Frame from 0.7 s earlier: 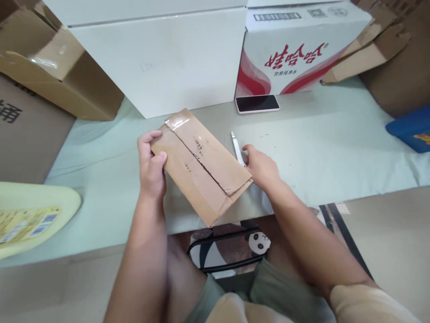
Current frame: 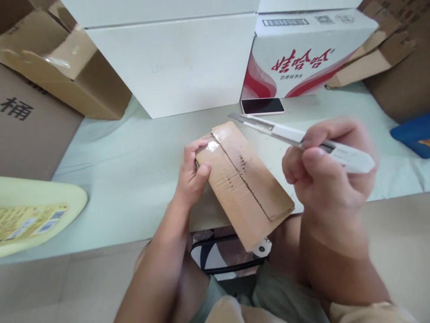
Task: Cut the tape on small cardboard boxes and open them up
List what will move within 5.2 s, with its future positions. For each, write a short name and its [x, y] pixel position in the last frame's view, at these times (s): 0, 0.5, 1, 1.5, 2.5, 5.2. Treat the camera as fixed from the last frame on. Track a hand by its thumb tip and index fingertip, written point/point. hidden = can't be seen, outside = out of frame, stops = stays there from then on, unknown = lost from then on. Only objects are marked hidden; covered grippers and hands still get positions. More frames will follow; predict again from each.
small brown cardboard box: [243, 184] [238, 185] [238, 186] [237, 185] [235, 185] [167, 171]
white utility knife: [306, 142] [261, 165] [258, 169] [250, 165] stops
right hand: [298, 146]/[288, 148] [259, 169]/[251, 171] [261, 173]/[243, 172] [256, 173]/[242, 174] [255, 175]/[244, 175] [253, 176]/[228, 146]

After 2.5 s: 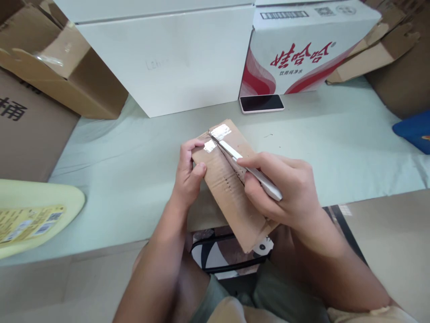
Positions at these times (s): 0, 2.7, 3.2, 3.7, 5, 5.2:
small brown cardboard box: [234, 184] [161, 172] [207, 140] [210, 133] [212, 166] [201, 146]
right hand: [253, 174]/[242, 174] [251, 175]/[226, 144] [230, 172]/[230, 148] [234, 163]/[243, 146] [280, 134]/[267, 136] [270, 135]/[268, 136]

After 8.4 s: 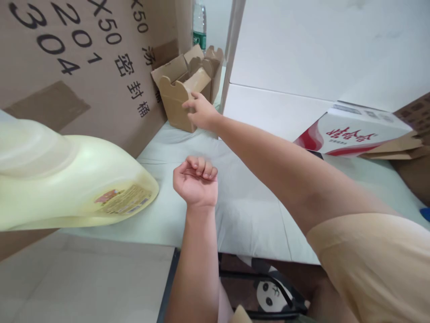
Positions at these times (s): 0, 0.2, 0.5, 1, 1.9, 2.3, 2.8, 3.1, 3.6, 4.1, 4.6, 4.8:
small brown cardboard box: [183, 97] [189, 108] [199, 128] [312, 193] [312, 188] [307, 189] [323, 169] [327, 164] [306, 184] [320, 190] [350, 194] [349, 194]
white utility knife: hidden hidden hidden hidden hidden hidden hidden [326, 205] [326, 205] [326, 205] [296, 188] [296, 189]
left hand: [187, 161]/[192, 173] [182, 160]/[188, 171] [178, 167]/[177, 171] [220, 152]/[231, 147] [267, 162]/[257, 153] [263, 162]/[268, 160] [237, 158]/[234, 152] [246, 157]/[247, 167] [270, 194]/[257, 202] [276, 181]/[265, 152] [278, 178]/[264, 155] [279, 178]/[264, 155]

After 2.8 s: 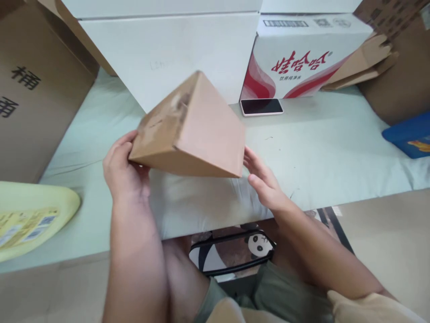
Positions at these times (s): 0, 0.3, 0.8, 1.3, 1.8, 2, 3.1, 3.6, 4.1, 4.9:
small brown cardboard box: [193, 130] [209, 120] [220, 152] [210, 159] stops
white utility knife: hidden [252, 167] [252, 167] [252, 167] [245, 153] [246, 154] hidden [316, 213] [309, 216] [307, 242]
left hand: [135, 143]/[136, 135] [148, 138]/[167, 149] [204, 171]/[195, 183] [190, 157]/[174, 124] [189, 153]/[175, 128] stops
right hand: [248, 175]/[240, 149] [249, 182]/[253, 144] [266, 170]/[252, 163] [249, 179]/[243, 169] [248, 169]/[251, 161] [248, 168]/[253, 168] unknown

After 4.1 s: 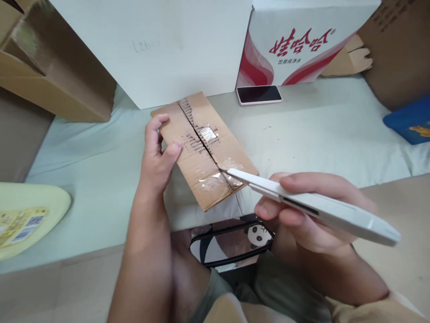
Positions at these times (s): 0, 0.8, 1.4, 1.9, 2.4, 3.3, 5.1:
small brown cardboard box: [204, 150] [204, 150] [204, 149] [204, 149] [197, 145] [201, 133] [203, 150]
white utility knife: [312, 205] [311, 236] [294, 145] [251, 155] [260, 162] stops
left hand: [180, 147]/[166, 119] [181, 146]/[168, 119] [181, 146]/[167, 119] [181, 147]/[168, 119] [167, 140]/[152, 118] [158, 138]/[171, 131] unknown
right hand: [273, 223]/[269, 184] [261, 237]/[249, 216] [281, 153]/[277, 150] [253, 160]/[247, 156] [241, 159]/[233, 162] [238, 164]/[247, 130] [283, 131]/[280, 124]

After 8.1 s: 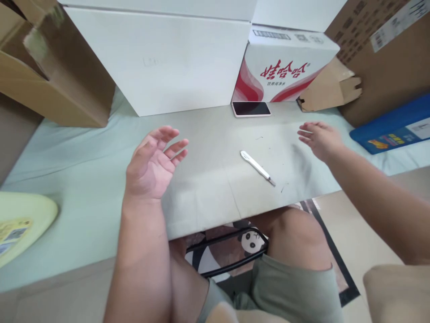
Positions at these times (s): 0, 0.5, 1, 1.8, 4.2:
left hand: [154, 138]/[167, 131] [155, 175]/[182, 180] unknown

